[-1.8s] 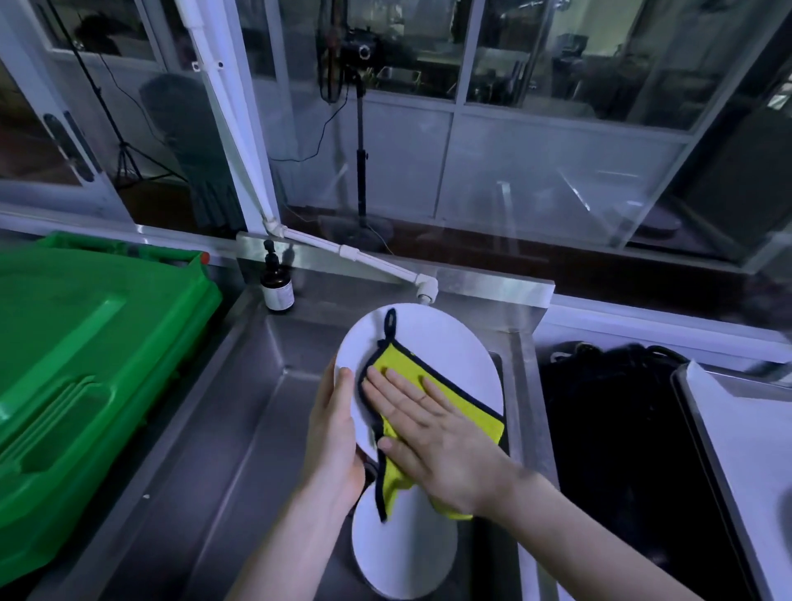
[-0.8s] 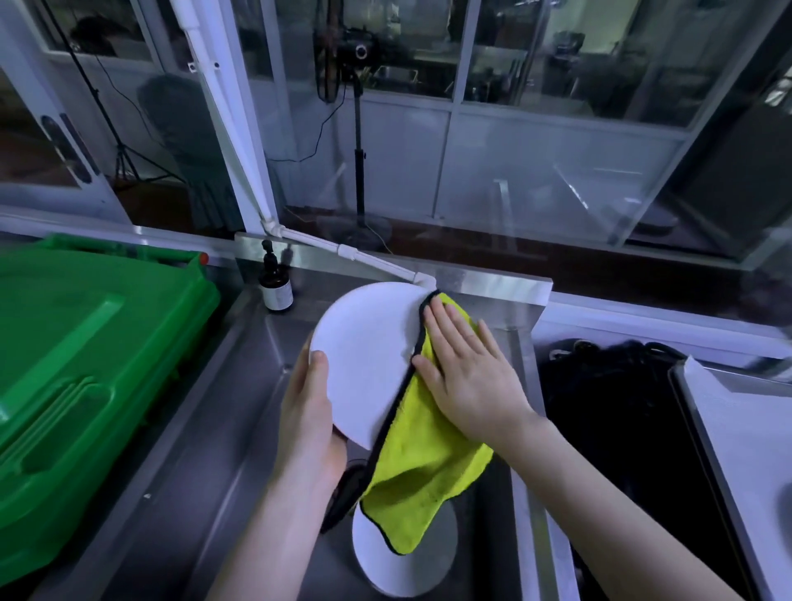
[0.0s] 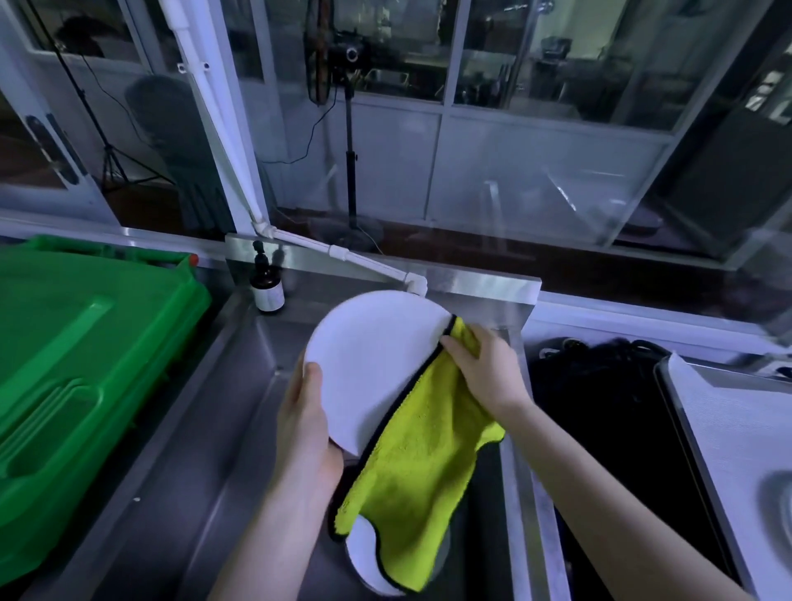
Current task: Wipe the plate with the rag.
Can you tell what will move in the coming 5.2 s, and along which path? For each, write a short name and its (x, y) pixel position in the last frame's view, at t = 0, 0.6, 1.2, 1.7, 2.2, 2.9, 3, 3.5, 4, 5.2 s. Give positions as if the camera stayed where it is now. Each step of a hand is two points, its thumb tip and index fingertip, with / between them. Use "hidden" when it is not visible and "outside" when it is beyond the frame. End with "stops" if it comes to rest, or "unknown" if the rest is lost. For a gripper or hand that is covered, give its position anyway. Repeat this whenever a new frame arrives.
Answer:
white round plate: (390, 378) (402, 424) (397, 398) (401, 380) (398, 424) (394, 442) (393, 438) (404, 378) (395, 393) (394, 397)
yellow rag with black trim: (423, 452) (462, 422) (459, 435) (448, 442) (455, 436) (450, 450) (445, 450) (421, 464) (471, 435) (454, 410)
left hand: (315, 362)/(326, 344) (345, 356)/(370, 335) (323, 345)/(345, 330) (335, 360)/(341, 356) (365, 356)/(368, 357) (385, 359)/(392, 348) (393, 363)/(392, 348) (339, 353)/(341, 337) (332, 347)/(338, 356) (360, 334)/(349, 344)
right hand: (442, 335)/(453, 336) (393, 343)/(423, 333) (444, 337)/(454, 356) (459, 327)/(467, 356) (408, 349)/(452, 355) (409, 368)/(433, 379) (404, 369)/(423, 381) (464, 344)/(470, 370) (446, 344)/(459, 361) (420, 328)/(457, 346)

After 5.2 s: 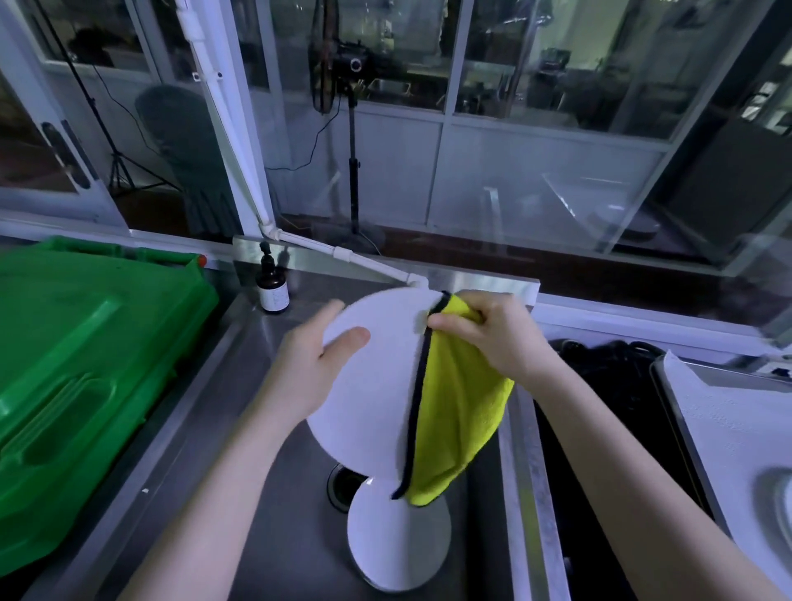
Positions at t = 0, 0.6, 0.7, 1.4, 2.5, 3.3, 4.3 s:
white round plate: (398, 384) (394, 384) (391, 418) (397, 389) (395, 364) (403, 359) (402, 380)
yellow rag with black trim: (455, 397) (439, 448) (450, 439) (446, 417) (436, 429) (425, 445) (459, 395)
left hand: (366, 325)/(355, 334) (347, 330)/(344, 316) (384, 346)/(377, 346) (366, 334)/(361, 329) (333, 344)/(335, 339) (348, 342)/(345, 339) (375, 327)/(369, 322)
right hand: (423, 319)/(458, 336) (442, 332)/(449, 353) (410, 349)/(448, 359) (426, 327)/(455, 344) (461, 325)/(464, 354) (464, 323)/(461, 343) (435, 320)/(463, 337)

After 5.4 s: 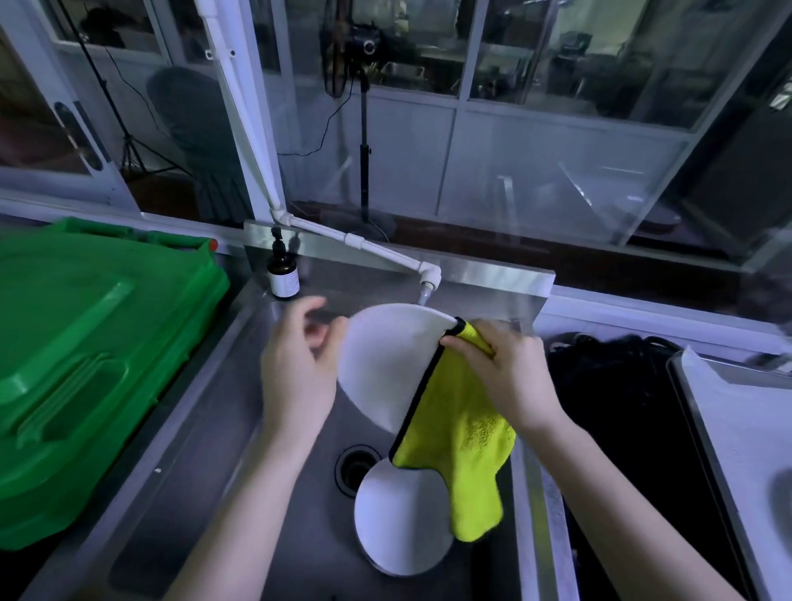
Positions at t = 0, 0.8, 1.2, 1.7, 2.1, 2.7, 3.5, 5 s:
white round plate: (415, 374) (432, 354) (435, 362) (438, 357) (436, 353) (416, 365) (406, 341) (407, 361)
yellow rag with black trim: (460, 427) (427, 432) (440, 399) (433, 416) (439, 417) (427, 415) (408, 403) (398, 432)
left hand: (343, 319)/(330, 299) (380, 349)/(371, 321) (384, 349)/(377, 311) (381, 347)/(375, 305) (387, 351)/(378, 300) (374, 350)/(364, 299) (345, 331)/(337, 290) (347, 345)/(351, 308)
right hand: (446, 336)/(470, 353) (419, 386)/(420, 360) (395, 381)/(394, 339) (401, 390)/(394, 346) (434, 299)/(439, 265) (403, 322)/(399, 281) (374, 402)/(368, 353) (376, 397)/(365, 353)

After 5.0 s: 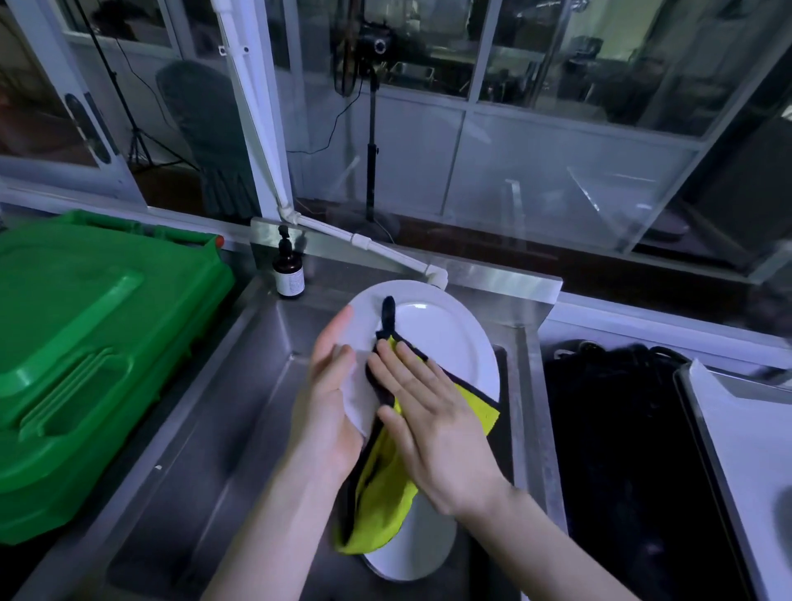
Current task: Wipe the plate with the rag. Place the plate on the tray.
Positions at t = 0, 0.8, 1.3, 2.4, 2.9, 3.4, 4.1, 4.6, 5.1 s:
white round plate: (416, 367) (422, 345) (436, 337) (611, 374) outside outside outside outside outside
yellow rag with black trim: (406, 440) (432, 466) (536, 479) (698, 547) outside outside outside outside outside
left hand: (355, 349)/(360, 312) (362, 326)/(357, 297) (377, 314)/(381, 282) (517, 344)/(523, 325) outside/(787, 410) outside outside outside (755, 493)/(763, 475)
right hand: (384, 403)/(373, 358) (462, 425)/(452, 381) (510, 419)/(501, 360) (737, 408)/(767, 392) outside outside outside outside outside

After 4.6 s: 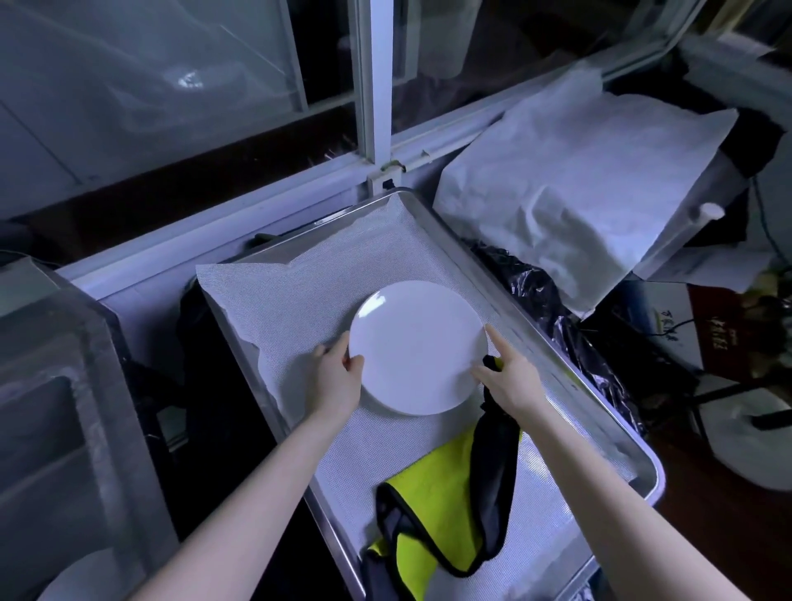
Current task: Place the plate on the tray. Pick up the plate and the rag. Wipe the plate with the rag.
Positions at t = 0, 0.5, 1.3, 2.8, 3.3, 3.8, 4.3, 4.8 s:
white round plate: (418, 347) (404, 330) stops
yellow rag with black trim: (448, 498) (390, 537) outside (210, 573) outside outside outside outside
white round plate: (84, 582) (84, 582) (84, 582) outside outside outside outside outside
left hand: (355, 359)/(358, 344) (246, 394)/(248, 369) outside outside outside outside outside outside
right hand: (476, 366)/(484, 323) (317, 405)/(299, 355) outside (106, 584)/(103, 551) outside outside outside outside

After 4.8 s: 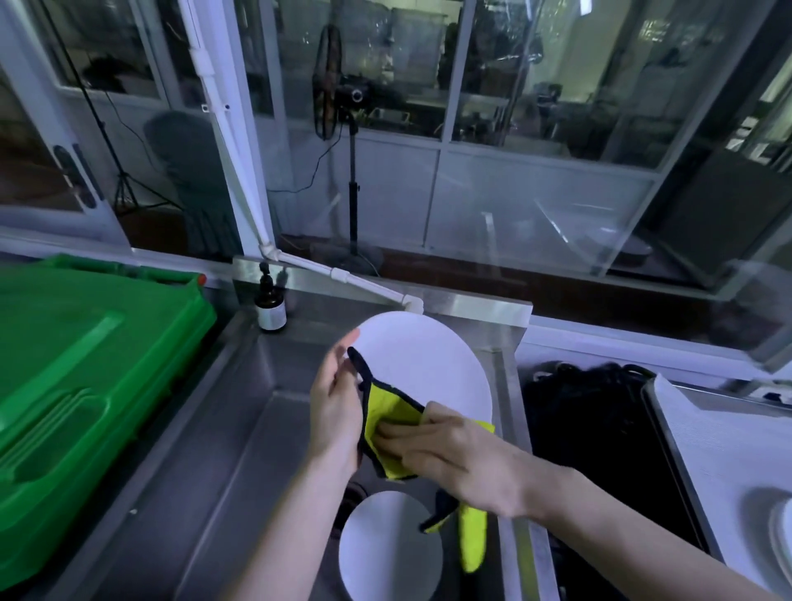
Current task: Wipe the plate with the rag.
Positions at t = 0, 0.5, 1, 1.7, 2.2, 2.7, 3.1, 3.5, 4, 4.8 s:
yellow rag with black trim: (421, 440) (411, 451) (402, 442) (405, 419) (388, 439) (420, 445) (432, 465) (411, 465) (400, 461) (407, 450)
white round plate: (416, 390) (401, 368) (435, 369) (429, 370) (422, 386) (428, 414) (427, 421) (426, 430) (387, 400) (383, 384)
left hand: (347, 357)/(364, 326) (328, 346)/(338, 311) (359, 345)/(367, 316) (343, 346)/(355, 318) (342, 357)/(358, 328) (416, 390)/(380, 336) (392, 415)/(368, 350) (377, 386)/(378, 351) (323, 377)/(314, 347) (319, 362)/(312, 329)
right hand: (402, 444)/(383, 440) (434, 373)/(418, 368) (382, 342)/(387, 307) (376, 339)/(376, 308) (367, 401)/(358, 375) (389, 337)/(389, 297) (435, 313)/(435, 321) (414, 377)/(421, 334) (436, 404)/(446, 389) (438, 387)/(441, 378)

